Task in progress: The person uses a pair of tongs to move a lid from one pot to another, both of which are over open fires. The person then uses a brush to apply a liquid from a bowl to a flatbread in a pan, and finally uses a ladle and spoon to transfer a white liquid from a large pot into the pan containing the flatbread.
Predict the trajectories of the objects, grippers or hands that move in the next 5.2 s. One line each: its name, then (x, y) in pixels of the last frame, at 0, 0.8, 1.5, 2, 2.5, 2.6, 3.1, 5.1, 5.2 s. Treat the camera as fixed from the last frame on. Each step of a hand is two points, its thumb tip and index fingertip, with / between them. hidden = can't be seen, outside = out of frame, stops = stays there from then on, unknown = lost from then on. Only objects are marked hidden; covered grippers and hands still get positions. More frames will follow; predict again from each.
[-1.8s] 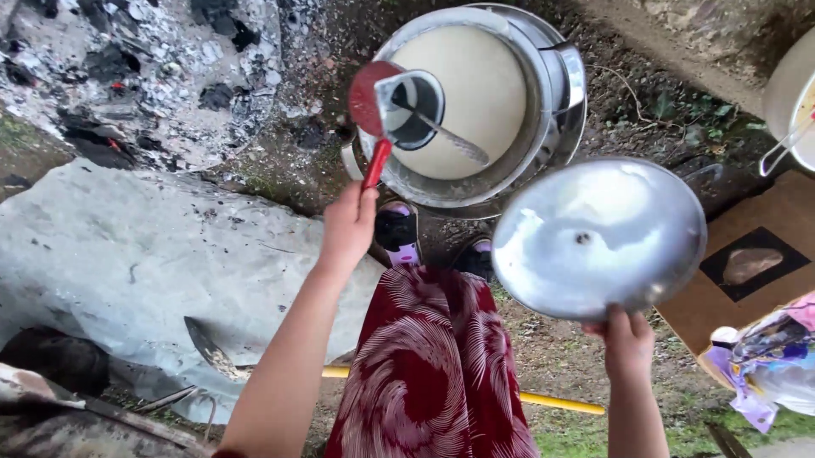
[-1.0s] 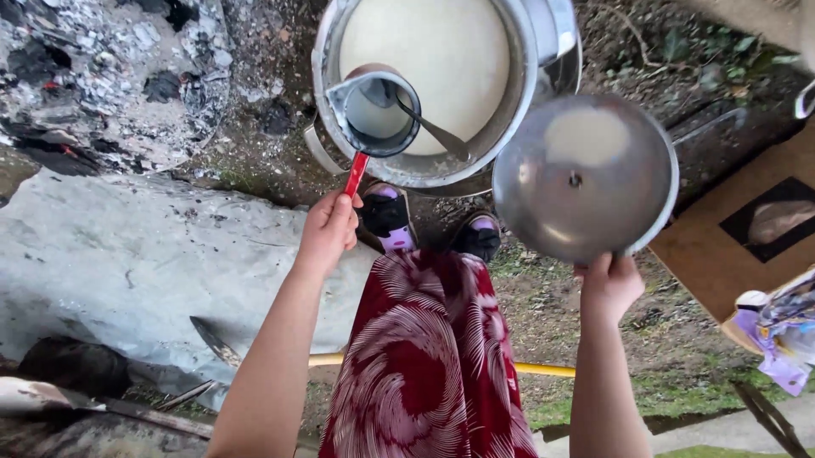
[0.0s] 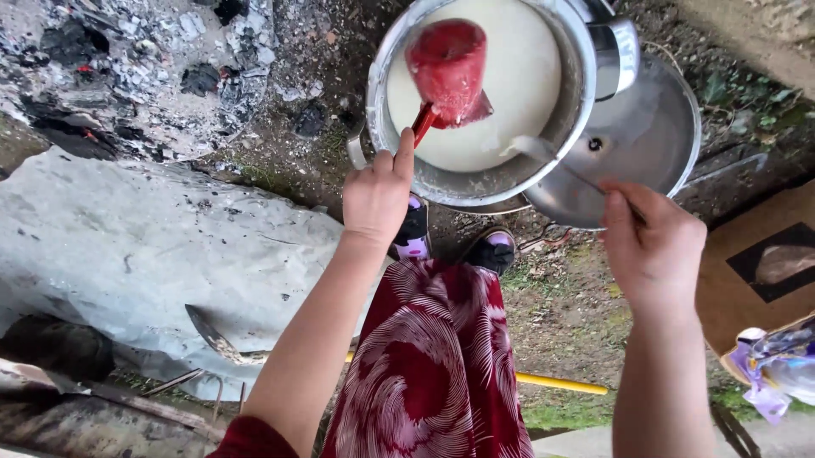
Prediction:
small red long-handled pouring pot: (448, 73) (403, 64) (397, 65) (441, 67) (464, 66) (472, 75) (497, 123) hidden hidden
metal spoon: (570, 170) (505, 135) (481, 88) (518, 171) (546, 182) (558, 175) (529, 165) hidden hidden
left hand: (387, 163)/(406, 132) (376, 178)/(368, 145) (373, 176)/(365, 147) (403, 161)/(404, 132) (441, 140)/(437, 123) (432, 139)/(435, 127) (435, 195)/(445, 181) outside outside
right hand: (605, 194)/(592, 183) (510, 163)/(513, 160) (489, 109)/(488, 94) (535, 221)/(535, 204) (571, 248)/(571, 231) (596, 250)/(588, 232) (585, 233)/(567, 213) unknown

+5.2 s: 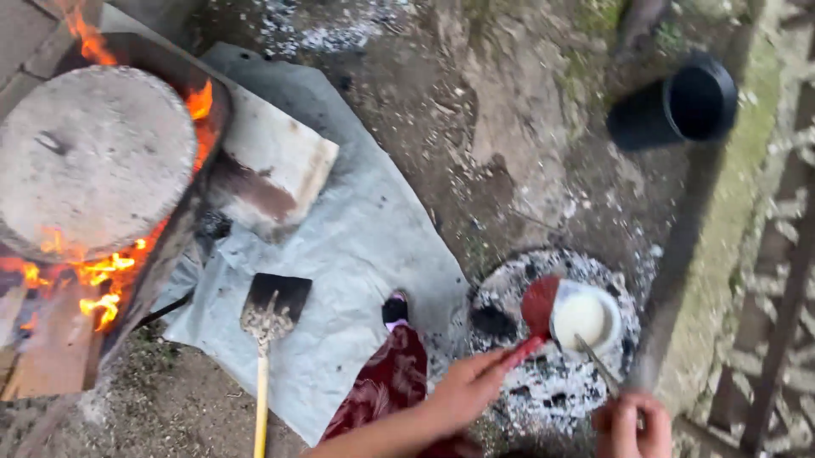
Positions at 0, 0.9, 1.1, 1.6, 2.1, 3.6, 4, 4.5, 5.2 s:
small red long-handled pouring pot: (572, 316) outside outside outside outside outside outside outside outside
metal spoon: (597, 364) outside outside outside outside outside outside outside outside
left hand: (501, 373)/(516, 365) outside outside outside outside outside outside outside outside
right hand: (621, 402)/(621, 407) outside outside outside outside outside outside outside outside

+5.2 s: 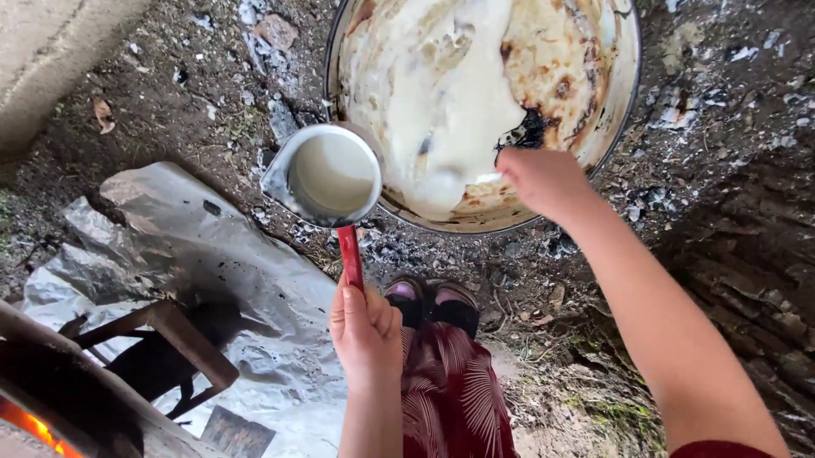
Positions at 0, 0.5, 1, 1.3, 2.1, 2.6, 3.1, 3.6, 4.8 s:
small red long-handled pouring pot: (329, 174) (337, 168) (405, 161) (450, 109) (478, 46) (304, 172) (364, 171) (343, 156) (345, 158)
metal spoon: (471, 178) (479, 155) (529, 163) (562, 213) (555, 142) (432, 46) (498, 25) (540, 74) (516, 138)
left hand: (352, 286)/(358, 262) (356, 280)/(365, 259) (392, 266)/(396, 246) (428, 206)/(425, 190) (431, 173)/(435, 153) (322, 289)/(332, 267) (360, 295)/(366, 268) (352, 287)/(361, 255) (351, 290)/(370, 281)
right hand: (506, 177)/(501, 182) (526, 148)/(526, 158) (573, 155)/(588, 166) (604, 254)/(605, 247) (548, 199)/(552, 181) (467, 120)/(453, 67) (513, 101)/(516, 56) (536, 137)/(545, 105) (467, 185)/(480, 176)

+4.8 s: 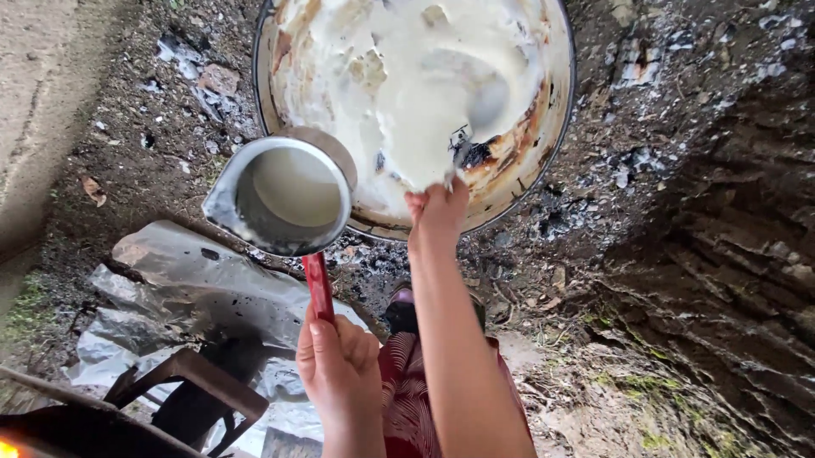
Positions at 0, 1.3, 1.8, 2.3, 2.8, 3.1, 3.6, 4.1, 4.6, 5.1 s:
small red long-handled pouring pot: (288, 193) (278, 201) (312, 201) (304, 203) (346, 190) (411, 185) (411, 175) (340, 180) (214, 205) (220, 201)
metal spoon: (471, 127) (467, 121) (470, 108) (517, 125) (516, 90) (562, 88) (531, 181) (499, 64) (439, 119) (419, 181)
left hand: (320, 318)/(337, 306) (321, 328)/(333, 305) (340, 329)/(340, 300) (336, 330)/(338, 299) (358, 319)/(356, 291) (408, 292)/(399, 267) (410, 288)/(397, 264) (355, 295)/(363, 268) (280, 320)/(291, 288) (283, 319)/(286, 287)
right hand: (431, 185)/(446, 172) (511, 153)/(509, 154) (547, 164)/(509, 139) (569, 112)/(540, 88) (606, 41)/(566, 40) (651, 69)/(645, 62) (611, 185)/(570, 155) (568, 78)/(567, 72) (506, 134)/(504, 151) (463, 221)/(450, 198)

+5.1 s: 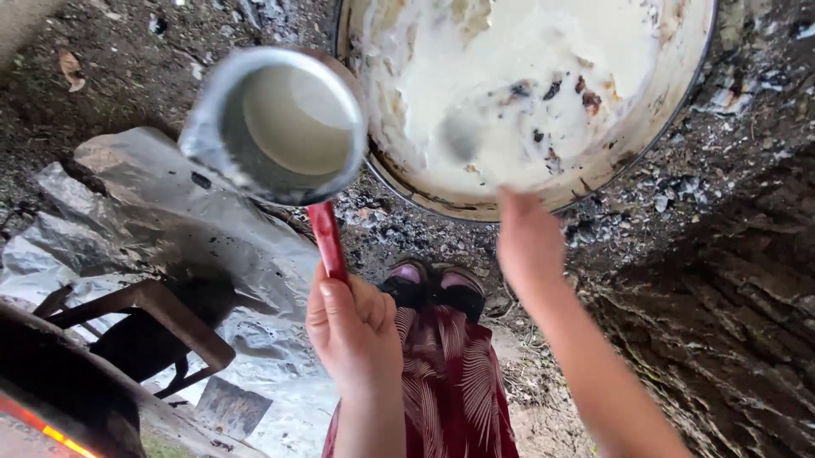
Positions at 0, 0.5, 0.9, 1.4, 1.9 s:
small red long-handled pouring pot: (280, 126) (316, 97) (318, 96) (248, 107) (253, 108)
metal spoon: (478, 159) (480, 157) (441, 131) (456, 8) (495, 38)
left hand: (328, 281)/(333, 246) (338, 223)/(324, 203) (340, 227)/(330, 208) (308, 244)/(325, 226) (314, 243)/(329, 228)
right hand: (515, 213)/(506, 186) (516, 204)/(513, 182) (505, 131)/(475, 127) (490, 76)/(480, 44) (535, 86)/(517, 64)

